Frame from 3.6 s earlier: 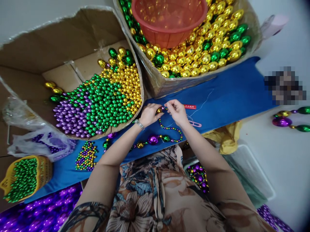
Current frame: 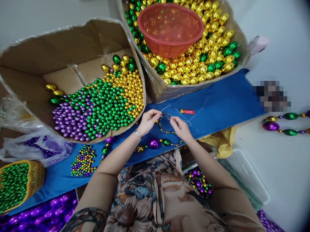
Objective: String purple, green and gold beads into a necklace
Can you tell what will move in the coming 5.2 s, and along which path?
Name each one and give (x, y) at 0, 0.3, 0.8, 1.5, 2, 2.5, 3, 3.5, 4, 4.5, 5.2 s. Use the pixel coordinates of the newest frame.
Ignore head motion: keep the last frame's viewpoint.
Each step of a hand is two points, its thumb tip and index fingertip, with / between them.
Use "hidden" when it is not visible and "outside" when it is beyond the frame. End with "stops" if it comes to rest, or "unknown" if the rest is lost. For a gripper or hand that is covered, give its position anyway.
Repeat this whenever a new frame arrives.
pink thread snips: (170, 118) (169, 117) (204, 122) (207, 126) stops
long beading needle with thread: (181, 114) (181, 114) (181, 114) (181, 115) (186, 109) (179, 108) (174, 114) (175, 114) hidden hidden hidden
left hand: (162, 114)/(161, 115) (163, 115)/(162, 116) (159, 113)/(158, 113) (160, 113)/(159, 114) (159, 109)/(161, 111) (161, 110)/(163, 111) (158, 112)/(161, 112) (157, 115)/(159, 113) (159, 115)/(158, 111) (160, 114)/(159, 111) (161, 112)/(160, 110)
right hand: (170, 120)/(169, 120) (167, 118)/(165, 118) (203, 123)/(206, 120) (184, 118)/(185, 118) (193, 108)/(192, 108) (189, 112)/(187, 109) (185, 118)/(183, 116) (185, 117)/(184, 114) (165, 111)/(162, 109) (165, 113)/(162, 112) (166, 110)/(163, 109)

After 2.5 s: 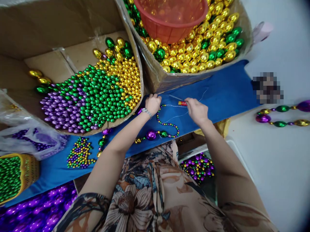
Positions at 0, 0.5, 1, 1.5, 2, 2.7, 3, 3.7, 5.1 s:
long beading needle with thread: (178, 99) (172, 105) (174, 105) hidden hidden hidden hidden hidden (178, 106)
small purple bead: hidden (158, 103) (158, 103) hidden hidden hidden (155, 101) (146, 122) hidden
left hand: (159, 101)/(161, 103) (156, 103)/(159, 103) (155, 106)/(157, 105) (157, 107)/(156, 103) (158, 106)/(157, 103) (159, 104)/(158, 102) (158, 102)/(156, 97) (149, 123)/(148, 120) (153, 120)/(154, 119)
right hand: (187, 103)/(185, 100) (183, 111)/(180, 108) (183, 109)/(181, 106) (163, 103)/(160, 101) (163, 104)/(160, 104) (164, 101)/(161, 100) (166, 102)/(163, 100) (160, 104)/(158, 103) (184, 110)/(183, 110)

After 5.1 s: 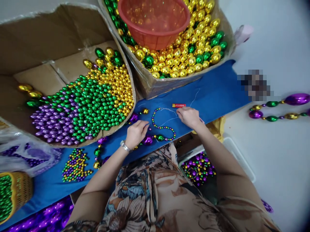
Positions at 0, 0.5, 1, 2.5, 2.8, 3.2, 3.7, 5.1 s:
long beading needle with thread: (170, 110) (168, 110) (173, 98) (156, 102) (152, 102) (154, 104) stops
left hand: (148, 126)/(149, 123) (147, 127)/(148, 125) (152, 130)/(153, 128) (144, 100)/(145, 101) (139, 99)/(141, 99) (144, 102)/(145, 100) (147, 103)/(148, 103) (145, 104)/(147, 103)
right hand: (178, 112)/(177, 112) (179, 112)/(177, 112) (183, 105)/(182, 101) (169, 111)/(166, 104) (174, 109)/(172, 102) (174, 108)/(172, 103) (167, 109)/(166, 101) (175, 108)/(173, 107)

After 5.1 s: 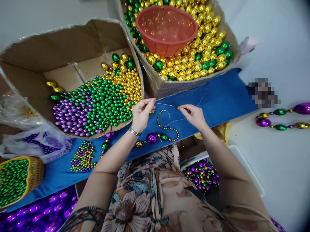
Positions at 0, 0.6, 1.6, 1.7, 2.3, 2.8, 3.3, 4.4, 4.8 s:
long beading needle with thread: (162, 104) (165, 110) (173, 109) (171, 108) (174, 107) (175, 107) (175, 106) (179, 88) (168, 99)
left hand: (154, 102)/(155, 101) (163, 107)/(163, 106) (154, 124)/(157, 123) (154, 124)/(156, 123) (153, 124)/(156, 123) (156, 123)/(157, 122) (159, 125)/(161, 124) (165, 108)/(167, 105) (177, 104)/(178, 96)
right hand: (181, 109)/(179, 108) (170, 112)/(167, 110) (183, 113)/(182, 112) (183, 113)/(182, 112) (185, 112)/(184, 111) (187, 111)/(186, 111) (187, 111)/(185, 111) (188, 96)/(185, 93) (183, 103)/(180, 101)

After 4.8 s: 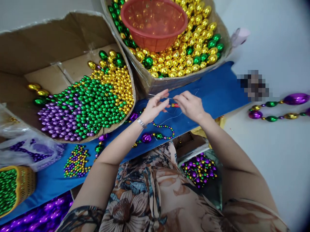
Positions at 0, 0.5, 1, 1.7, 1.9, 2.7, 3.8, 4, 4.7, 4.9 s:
pink thread snips: (197, 117) (197, 117) (195, 114) (185, 118) (184, 118) (184, 117) (188, 108) (188, 108) (189, 115) (190, 118)
long beading needle with thread: (160, 97) (147, 92) (133, 76) (124, 68) (124, 69) (128, 73) (130, 77) (131, 77) (150, 88) (139, 86)
left hand: (170, 102)/(171, 93) (153, 89)/(156, 93) (142, 72)/(149, 74) (142, 69)/(148, 71) (143, 69)/(148, 72) (145, 73)/(150, 75) (146, 76)/(151, 81) (147, 77)/(151, 81) (163, 94)/(165, 96) (155, 91)/(158, 92)
right hand: (175, 100)/(173, 99) (204, 102)/(202, 101) (198, 117)/(197, 114) (184, 121)/(185, 116) (183, 120)/(184, 115) (183, 119)/(185, 114) (187, 111)/(190, 107) (186, 111)/(189, 107) (175, 111)/(172, 106) (162, 126)/(164, 126)

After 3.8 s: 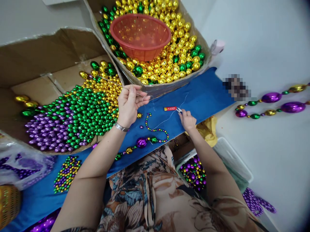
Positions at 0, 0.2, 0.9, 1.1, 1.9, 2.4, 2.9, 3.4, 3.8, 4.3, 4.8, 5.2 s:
pink thread snips: (180, 111) (179, 111) (181, 117) (182, 120) stops
long beading needle with thread: (121, 86) (121, 86) (140, 95) (130, 94) (129, 99) (130, 98) (132, 98) (137, 102) (155, 96) (171, 81) (177, 84) (190, 77)
left hand: (135, 85)/(140, 88) (136, 85)/(141, 88) (153, 99)/(156, 102) (145, 97)/(149, 98) (141, 100)/(146, 101) (141, 101)/(148, 102) (143, 103)/(149, 102) (149, 107)/(155, 103) (146, 103)/(153, 98) (151, 116)/(153, 112) (151, 116)/(154, 113) (154, 129)/(159, 124)
right hand: (179, 114)/(182, 110) (179, 114)/(181, 110) (166, 115)/(164, 110) (155, 130)/(158, 129) (146, 130)/(145, 121) (152, 131)/(149, 123) (159, 120)/(158, 119) (153, 115)/(153, 108) (161, 107)/(159, 106) (176, 103)/(173, 101) (182, 103)/(180, 101) (191, 96)/(190, 95)

